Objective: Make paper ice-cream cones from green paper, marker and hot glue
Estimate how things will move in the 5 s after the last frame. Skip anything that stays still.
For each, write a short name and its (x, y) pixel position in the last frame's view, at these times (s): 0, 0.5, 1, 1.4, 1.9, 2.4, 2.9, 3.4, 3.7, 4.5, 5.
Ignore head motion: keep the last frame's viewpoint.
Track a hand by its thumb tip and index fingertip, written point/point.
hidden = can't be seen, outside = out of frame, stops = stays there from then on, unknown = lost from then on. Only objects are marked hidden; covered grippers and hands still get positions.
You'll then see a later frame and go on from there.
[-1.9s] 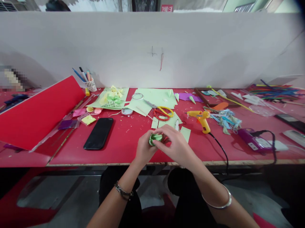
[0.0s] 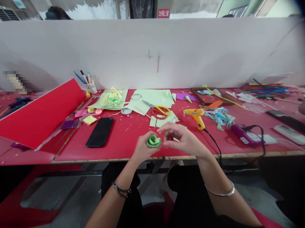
green paper cone with grid pattern: (152, 144) (150, 143) (139, 138) (140, 136) (138, 135) (137, 130) (145, 131) (148, 135) stops
green paper swirl piece: (154, 141) (152, 138) (155, 123) (154, 128) (156, 127) (156, 127) (156, 127) hidden hidden hidden hidden
yellow hot glue gun: (196, 115) (196, 115) (196, 115) (196, 115) (196, 115) (191, 115) (183, 114) (184, 113) (186, 114) (188, 114) (187, 116)
left hand: (162, 145)/(157, 141) (159, 144)/(155, 139) (146, 140)/(141, 135) (143, 138)/(141, 134) (143, 136)/(139, 133) (141, 134)/(139, 133) (148, 135)/(146, 133) (150, 139)/(148, 137) (151, 140)/(149, 138) (145, 139)/(145, 137) (143, 137)/(142, 135)
right hand: (163, 144)/(157, 134) (157, 140)/(154, 139) (158, 126)/(157, 126) (160, 133)/(158, 132) (196, 126)/(202, 121) unknown

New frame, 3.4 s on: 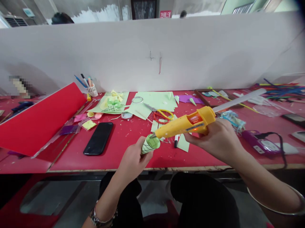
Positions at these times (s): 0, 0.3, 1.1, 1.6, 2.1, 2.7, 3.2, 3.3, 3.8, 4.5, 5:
green paper cone with grid pattern: (150, 144) (151, 146) (150, 146) (149, 145) (147, 147) (148, 149) (149, 153) (150, 153) (145, 163) (141, 175) (144, 176)
yellow hot glue gun: (191, 123) (193, 124) (196, 125) (196, 128) (195, 127) (194, 130) (203, 122) (206, 122) (217, 138) hidden hidden
left hand: (151, 150)/(150, 146) (152, 151)/(151, 148) (146, 149)/(146, 146) (144, 147)/(143, 145) (140, 147)/(141, 144) (141, 147)/(142, 145) (144, 154)/(147, 150) (146, 156)/(148, 154) (159, 168)/(154, 176) (163, 178)/(152, 182) (164, 175)/(151, 183)
right hand: (187, 132)/(201, 134) (193, 130)/(200, 132) (197, 132)/(199, 130) (201, 134)/(196, 126) (201, 134)/(199, 125) (201, 138)/(205, 138) (206, 132)/(214, 133) (207, 132)/(213, 133) (203, 145)/(210, 140) (204, 151)/(216, 149) (204, 152)/(217, 155)

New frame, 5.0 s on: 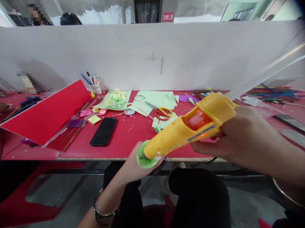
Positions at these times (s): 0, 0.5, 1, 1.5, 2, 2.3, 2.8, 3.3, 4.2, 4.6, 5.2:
green paper cone with grid pattern: (147, 156) (146, 154) (147, 151) (147, 149) (148, 145) (147, 141) (146, 136) (147, 131) (148, 132) (148, 133) (147, 140)
yellow hot glue gun: (194, 124) (193, 119) (196, 116) (201, 114) (200, 112) (197, 111) (187, 113) (183, 116) (187, 114) (191, 113) (195, 114)
left hand: (164, 156)/(153, 161) (162, 153)/(157, 157) (162, 152)/(154, 158) (161, 150)/(153, 158) (151, 148)/(148, 153) (149, 144)/(145, 149) (145, 138)/(142, 142) (143, 132)/(141, 134) (146, 137)/(142, 138) (149, 140)/(145, 142) (149, 150)/(143, 152)
right hand: (195, 132)/(203, 132) (196, 131)/(212, 135) (199, 129)/(199, 127) (199, 127)/(203, 125) (202, 126)/(205, 123) (201, 123)/(205, 123) (192, 123)/(196, 120) (189, 124)/(193, 124) (184, 125)/(185, 109) (191, 125)/(189, 113) (196, 125)/(190, 113)

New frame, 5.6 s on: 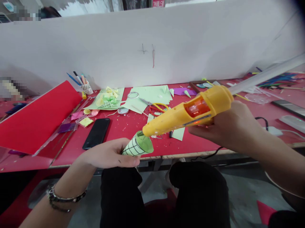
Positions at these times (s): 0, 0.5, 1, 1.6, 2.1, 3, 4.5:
green paper cone with grid pattern: (138, 145) (138, 152) (139, 163) (146, 142) (138, 129) (144, 123) (146, 114)
green paper swirl piece: hidden hidden hidden (153, 127) (153, 127) (153, 127) (149, 110)
yellow hot glue gun: (193, 113) (201, 115) (199, 121) (193, 99) (208, 102) (195, 104) (195, 104)
left hand: (142, 162)/(134, 164) (143, 181)/(129, 173) (150, 208)/(129, 186) (152, 158)/(143, 156) (136, 133)/(133, 131) (144, 126)/(144, 124) (149, 117)/(150, 116)
right hand: (191, 121)/(182, 104) (193, 123)/(191, 115) (190, 127)/(190, 121) (184, 114)/(196, 112) (208, 108)/(209, 113) (195, 116)/(203, 112) (159, 111)/(157, 109)

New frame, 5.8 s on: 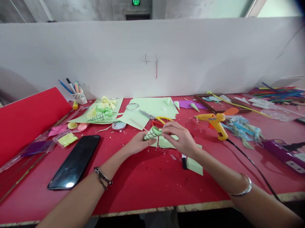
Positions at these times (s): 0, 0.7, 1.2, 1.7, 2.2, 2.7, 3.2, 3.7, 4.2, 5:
left hand: (155, 140)/(153, 142) (152, 141)/(152, 141) (156, 143)/(154, 127) (155, 141)/(155, 133) (156, 140)/(156, 135) (151, 138)/(153, 131) (151, 138)/(153, 131) (153, 138)/(155, 130) (160, 145)/(158, 145) (161, 146)/(159, 141)
right hand: (165, 134)/(161, 135) (162, 137)/(161, 139) (163, 136)/(163, 139) (164, 137)/(160, 139) (164, 138)/(159, 139) (163, 138)/(160, 138) (164, 135)/(162, 138) (166, 131)/(164, 133) (163, 138)/(160, 141) (163, 139)/(161, 141)

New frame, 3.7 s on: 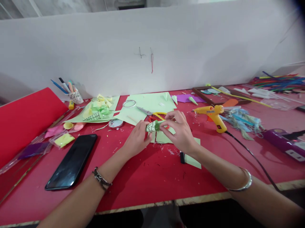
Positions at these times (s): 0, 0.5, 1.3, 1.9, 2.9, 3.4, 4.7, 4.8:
green paper cone with grid pattern: (151, 127) (149, 136) (148, 136) (148, 132) (150, 129) (151, 128) (147, 131) (147, 131)
green paper swirl piece: (158, 125) (154, 131) (154, 132) (155, 128) (158, 124) (159, 124) (156, 127) (156, 128)
left hand: (150, 134)/(152, 126) (157, 141)/(155, 141) (157, 142)/(156, 137) (152, 137)/(151, 119) (152, 135)/(149, 115) (150, 132)/(149, 114) (150, 134)/(150, 117) (150, 134)/(149, 117)
right hand: (162, 127)/(160, 128) (159, 134)/(157, 137) (159, 135)/(158, 137) (159, 131)/(158, 134) (161, 128)/(159, 132) (159, 129)/(159, 133) (160, 132)/(158, 134) (159, 132)/(158, 135)

